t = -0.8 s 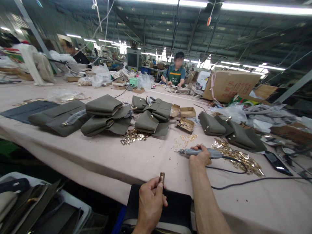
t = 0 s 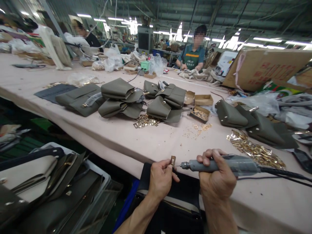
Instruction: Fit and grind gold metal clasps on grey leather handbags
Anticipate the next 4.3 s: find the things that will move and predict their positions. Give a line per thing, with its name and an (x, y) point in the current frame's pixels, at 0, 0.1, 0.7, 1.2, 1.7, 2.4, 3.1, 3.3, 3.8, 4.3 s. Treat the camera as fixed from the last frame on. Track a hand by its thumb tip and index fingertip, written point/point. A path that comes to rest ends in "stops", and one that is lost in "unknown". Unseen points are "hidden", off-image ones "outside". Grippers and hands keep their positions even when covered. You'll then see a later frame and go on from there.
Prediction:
grey corded rotary tool: (222, 165) (221, 166) (216, 170) (217, 172) (218, 173) (217, 172) (197, 163) (187, 159) (231, 157) (207, 148)
grey handbag with black lining: (168, 201) (168, 203) (167, 202) (167, 202) (168, 202) (168, 203) (166, 205) stops
gold metal clasp: (173, 161) (173, 161) (172, 161) (172, 162) (172, 162) (173, 162) (172, 162) (171, 171) (174, 166) (173, 165)
left hand: (172, 165)/(177, 166) (172, 165)/(177, 165) (172, 166)/(177, 166) (172, 165)/(177, 167) (173, 165)/(177, 165) (174, 165)/(177, 165) (171, 168)/(179, 169) (170, 170)/(177, 176) (177, 172)/(180, 169) (174, 169)/(176, 165)
right hand: (214, 152)/(218, 154) (211, 152)/(215, 154) (201, 154)/(205, 156) (201, 156)/(204, 157) (201, 156)/(204, 158) (200, 155)/(203, 157) (174, 157)/(176, 157) (164, 162)/(169, 162) (231, 143)/(229, 143) (205, 145)/(209, 145)

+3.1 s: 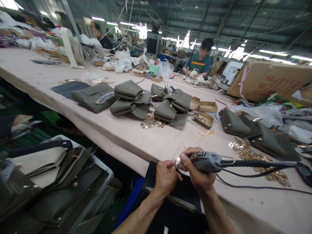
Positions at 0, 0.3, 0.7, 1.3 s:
grey corded rotary tool: (204, 162) (196, 158) (235, 160) (211, 153)
gold metal clasp: (177, 162) (177, 170) (180, 166) (178, 165)
left hand: (176, 167)/(184, 168) (176, 169)/(182, 175) (183, 171)/(185, 169) (180, 169)/(181, 165)
right hand: (182, 155)/(184, 156) (174, 158)/(178, 160) (236, 147)/(234, 147) (209, 149)/(213, 150)

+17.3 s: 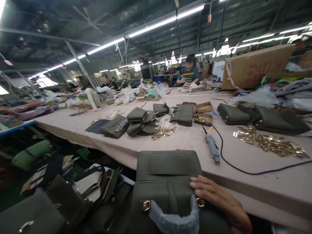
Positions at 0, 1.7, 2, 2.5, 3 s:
gold metal clasp: hidden hidden hidden (260, 145) (239, 151)
right hand: (206, 209)/(195, 194) (249, 167)/(241, 163) (267, 145)/(269, 145) (259, 148)/(259, 148) (238, 152)/(237, 152)

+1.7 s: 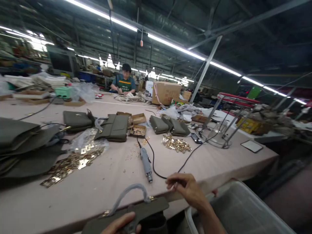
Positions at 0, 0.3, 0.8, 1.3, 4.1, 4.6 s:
gold metal clasp: hidden hidden (175, 151) (166, 165) hidden hidden
right hand: (173, 180)/(168, 177) (178, 150)/(179, 150) (175, 153)/(175, 153) (166, 168)/(164, 167) unknown

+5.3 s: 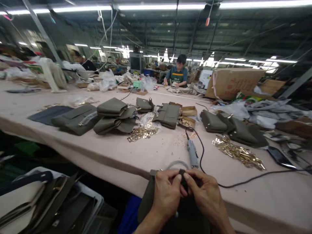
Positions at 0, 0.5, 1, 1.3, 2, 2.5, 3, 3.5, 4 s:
left hand: (181, 174)/(189, 177) (179, 173)/(188, 172) (179, 173)/(186, 173) (180, 171)/(183, 172) (179, 168)/(183, 175) (179, 169)/(185, 174) (181, 177)/(189, 173) (180, 175)/(184, 171) (181, 173)/(182, 171)

